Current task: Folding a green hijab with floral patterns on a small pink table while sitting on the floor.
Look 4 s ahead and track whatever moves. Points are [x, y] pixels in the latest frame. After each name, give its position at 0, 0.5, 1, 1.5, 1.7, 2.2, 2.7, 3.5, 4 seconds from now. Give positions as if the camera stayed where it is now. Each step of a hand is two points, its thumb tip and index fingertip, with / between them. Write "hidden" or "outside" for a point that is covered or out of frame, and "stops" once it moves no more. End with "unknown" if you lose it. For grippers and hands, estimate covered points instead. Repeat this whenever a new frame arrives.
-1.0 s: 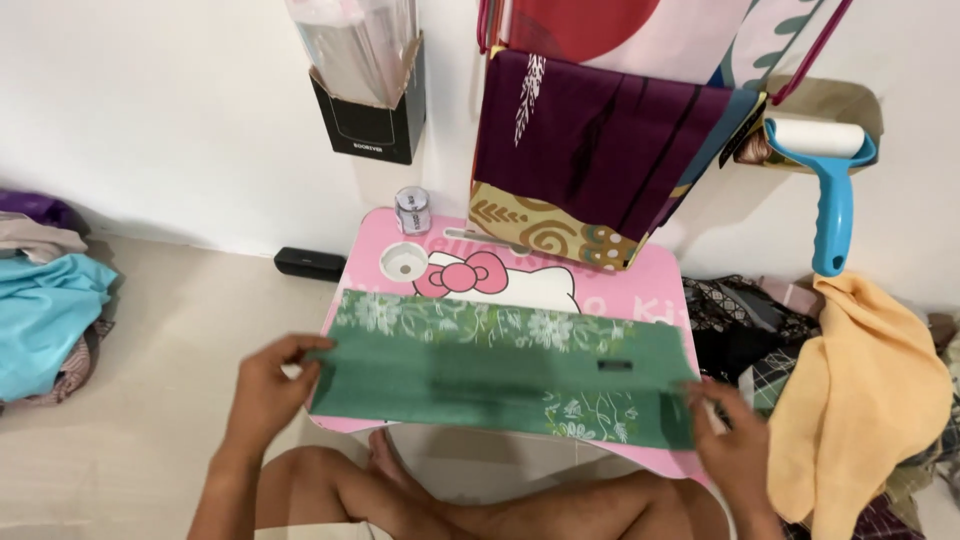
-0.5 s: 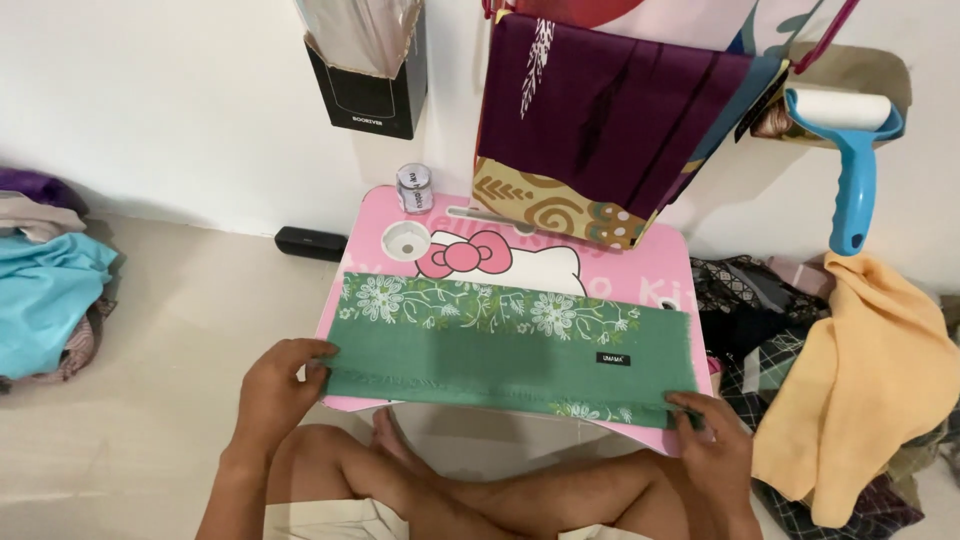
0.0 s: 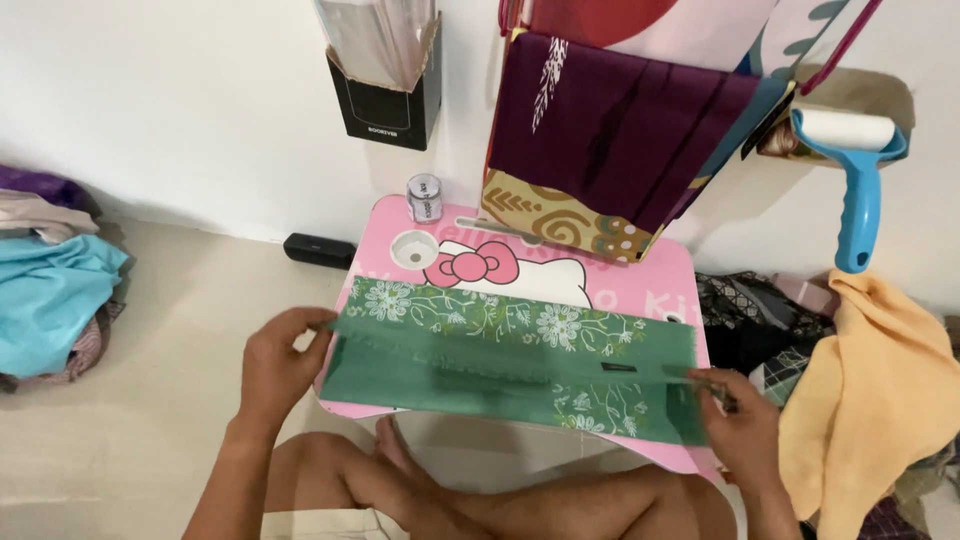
green floral hijab: [513, 360] [515, 346] [512, 359] [511, 358] [511, 358] [493, 346] stops
left hand: [324, 334]/[330, 314] [315, 271]/[327, 253] [317, 389]/[332, 368] [324, 383]/[333, 362] [322, 381]/[330, 361] [459, 342]/[467, 313] [505, 347]/[495, 302] [404, 316]/[380, 277] [409, 316]/[381, 274]
right hand: [698, 392]/[692, 371] [743, 339]/[748, 319] [679, 453]/[673, 431] [671, 453]/[668, 426] [678, 448]/[674, 416] [559, 360]/[566, 328] [518, 351]/[529, 311] [638, 361]/[662, 317] [640, 359]/[665, 321]

